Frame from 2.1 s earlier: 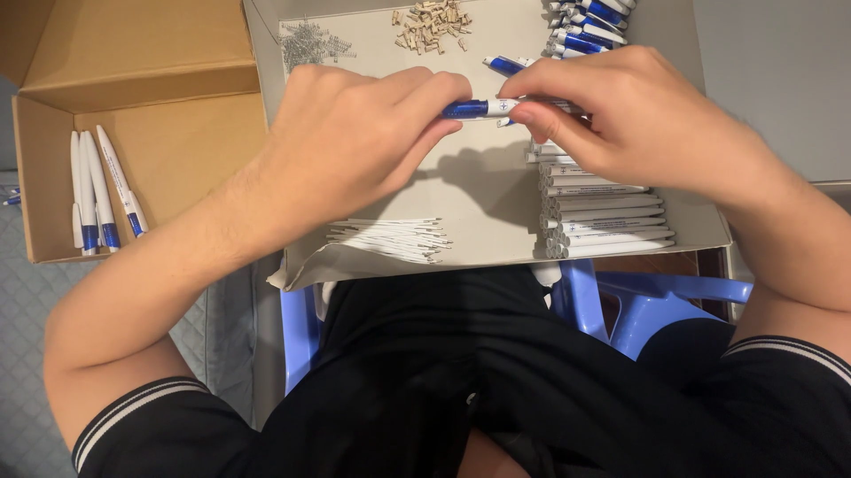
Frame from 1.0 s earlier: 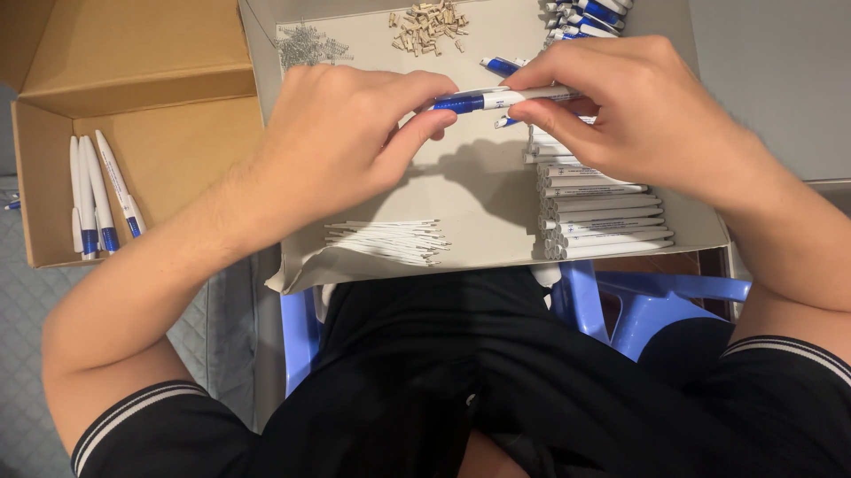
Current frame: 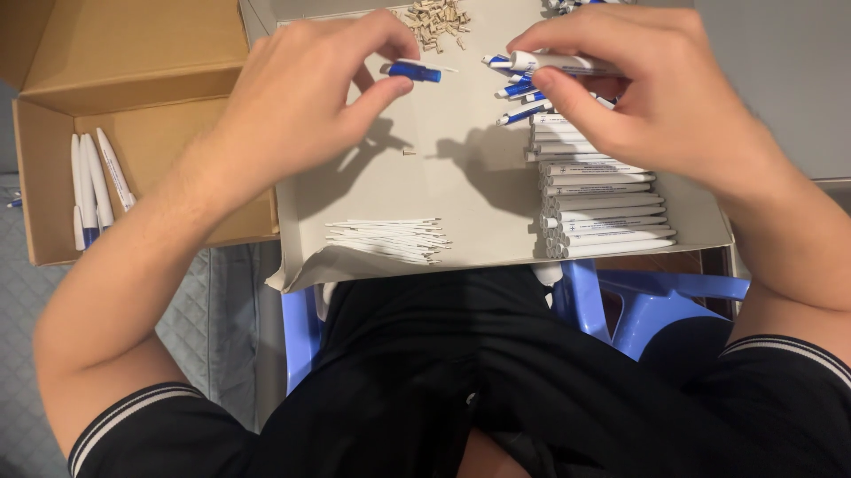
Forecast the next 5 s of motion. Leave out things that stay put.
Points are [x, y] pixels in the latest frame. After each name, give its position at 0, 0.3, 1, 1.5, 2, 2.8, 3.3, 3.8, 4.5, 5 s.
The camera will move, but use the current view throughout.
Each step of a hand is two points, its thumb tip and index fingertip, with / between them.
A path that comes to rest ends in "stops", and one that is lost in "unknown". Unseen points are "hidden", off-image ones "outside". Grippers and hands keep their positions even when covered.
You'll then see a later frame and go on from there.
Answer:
blue pen cap with white clip: [415, 72] [425, 43] hidden hidden hidden hidden hidden hidden hidden hidden
white pen barrel: [564, 62] [620, 49] [656, 44] [639, 59] [625, 69] [616, 77] [614, 78] [615, 78] [591, 101] [594, 109]
thin white ink refill: hidden hidden hidden hidden hidden hidden hidden hidden [521, 110] [463, 111]
left hand: [404, 80]/[406, 62] [411, 53]/[411, 40] unknown
right hand: [541, 66]/[520, 54] [594, 44]/[580, 34] [633, 40]/[638, 55] [610, 49]/[598, 41] [596, 62]/[590, 56] [584, 78]/[578, 67] [581, 78]/[576, 69] [584, 81]/[578, 68] [561, 116]/[537, 85] [573, 114]/[554, 105]

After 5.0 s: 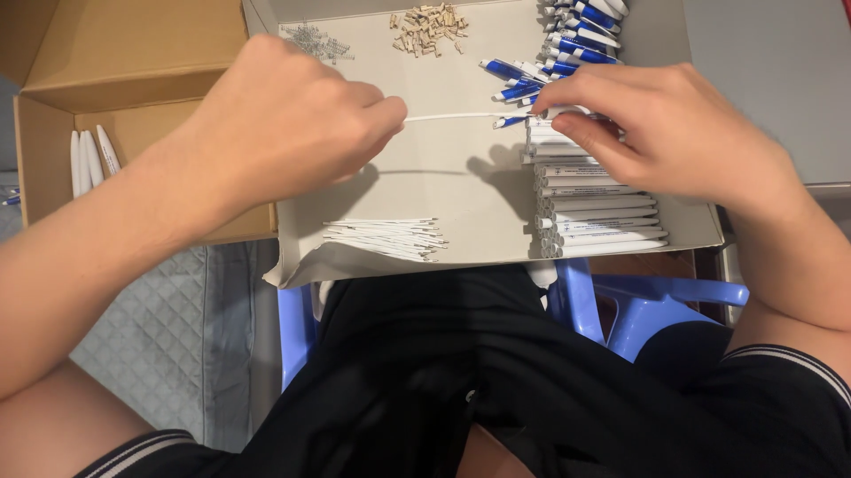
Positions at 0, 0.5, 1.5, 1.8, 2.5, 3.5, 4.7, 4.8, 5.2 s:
white pen barrel: [585, 116] [591, 131] [578, 127] [570, 112] [584, 182] hidden hidden hidden hidden
thin white ink refill: [459, 116] [422, 180] [376, 197] stops
bunch of white and blue pens: hidden hidden hidden hidden hidden hidden hidden outside [196, 150]
left hand: [311, 105]/[320, 138] [359, 164]/[309, 181] [516, 128]/[454, 116] [394, 100]/[396, 105] [249, 89]/[258, 86] [114, 174]/[107, 159] unknown
right hand: [565, 119]/[547, 111] [564, 127]/[559, 134] [513, 123]/[549, 137] [524, 116]/[516, 122] [578, 193]/[553, 181] [629, 162]/[596, 141] [651, 139]/[629, 131] [636, 140]/[617, 130] [617, 135]/[609, 129]

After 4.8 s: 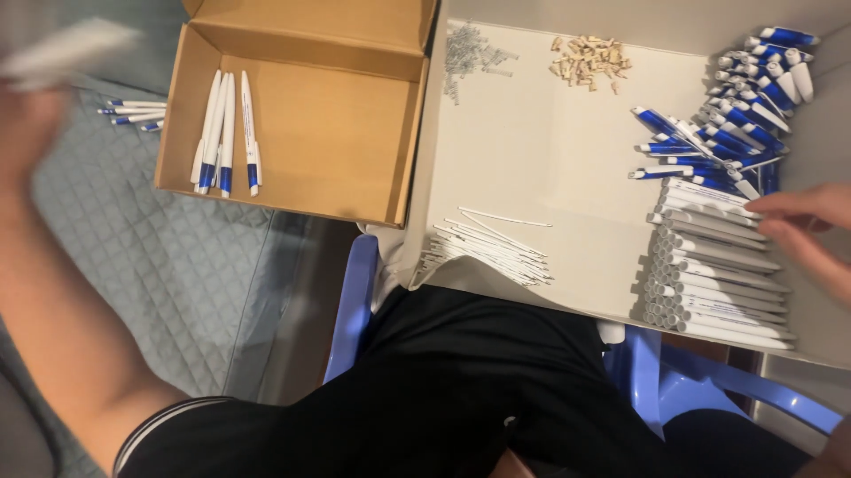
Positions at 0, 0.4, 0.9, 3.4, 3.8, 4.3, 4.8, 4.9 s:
bunch of white and blue pens: [69, 53] [324, 117] [353, 95] [323, 103] stops
white pen with blue cap: hidden hidden hidden [570, 176] [585, 165] [588, 131] stops
brown cardboard box: [295, 126] [295, 126] [308, 124] [275, 114] stops
grey cardboard tray of pen parts: [605, 170] [605, 170] [606, 162] [588, 151] stops
left hand: [104, 65]/[82, 13] [326, 135]/[324, 116] [342, 108]/[358, 88] [498, 175]/[511, 165] [513, 173]/[526, 158] [521, 137]/[528, 127] [535, 141]/[554, 119] [535, 156]/[555, 125]
right hand: [771, 226]/[748, 209] [761, 217]/[750, 209] [784, 188]/[771, 182] outside [690, 190]/[675, 181] [660, 143]/[654, 128] [667, 130]/[659, 132] [669, 137]/[659, 137]

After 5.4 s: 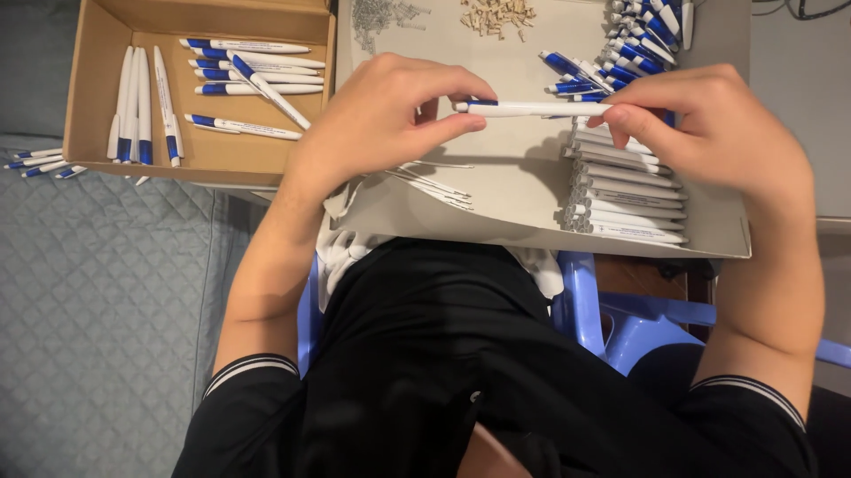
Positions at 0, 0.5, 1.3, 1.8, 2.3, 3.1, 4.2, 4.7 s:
white pen with blue cap: [535, 109] [532, 103] [542, 87] [533, 102] [546, 117] [574, 69] [566, 85] [559, 97]
left hand: [480, 122]/[486, 107] [482, 114]/[487, 102] [480, 110]/[489, 89] [477, 112]/[480, 109] [298, 39]/[303, 21] [480, 137]/[485, 55] [511, 125]/[518, 102] [491, 105]/[477, 135]
right hand: [611, 111]/[618, 146] [609, 105]/[614, 142] [619, 86]/[624, 127] [614, 96]/[611, 138] [624, 89]/[621, 125] [668, 45]/[657, 84] [653, 54]/[639, 90] [631, 85]/[639, 128]

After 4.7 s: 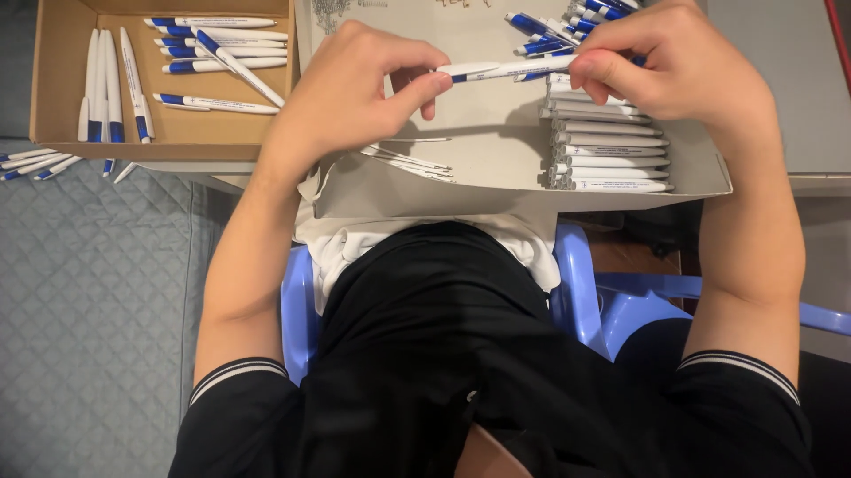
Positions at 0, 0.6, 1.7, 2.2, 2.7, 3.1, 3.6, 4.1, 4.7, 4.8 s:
white pen with blue cap: [512, 68] [514, 59] [508, 74] [508, 77] [511, 76] [520, 64] [517, 79] [514, 88] [516, 87] [516, 78]
left hand: [443, 77]/[434, 108] [441, 62]/[437, 97] [455, 87]/[455, 103] [456, 89]/[442, 121] [460, 84]/[429, 124] [452, 70]/[442, 112] [469, 100]/[473, 83] [464, 92]/[456, 126] [457, 77]/[430, 125] [460, 71]/[447, 116]
right hand: [583, 54]/[594, 97] [585, 52]/[595, 93] [580, 62]/[609, 109] [580, 60]/[612, 107] [584, 61]/[608, 105] [567, 73]/[560, 86] [572, 68]/[575, 100] [569, 79]/[574, 102] [564, 82]/[566, 95] [566, 76]/[568, 91]

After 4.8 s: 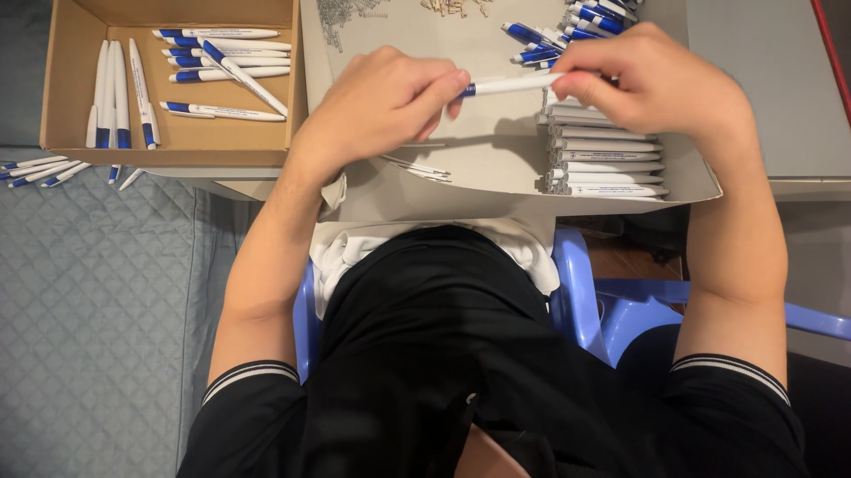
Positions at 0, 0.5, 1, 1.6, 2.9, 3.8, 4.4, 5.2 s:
white pen with blue cap: [512, 84] [513, 76] [510, 77] [509, 78] [509, 110] [511, 105] stops
left hand: [456, 77]/[445, 121] [459, 84]/[458, 109] [453, 78]/[457, 105] [451, 79]/[456, 104] [455, 109]/[456, 136] [458, 100]/[468, 114] [459, 104]/[473, 95] [467, 106]/[466, 101]
right hand: [561, 82]/[563, 96] [559, 80]/[563, 83] [563, 79]/[564, 90] [560, 84]/[565, 80] [567, 107]/[567, 122] [561, 112]/[541, 113] [560, 115]/[533, 104] [558, 116]/[551, 104]

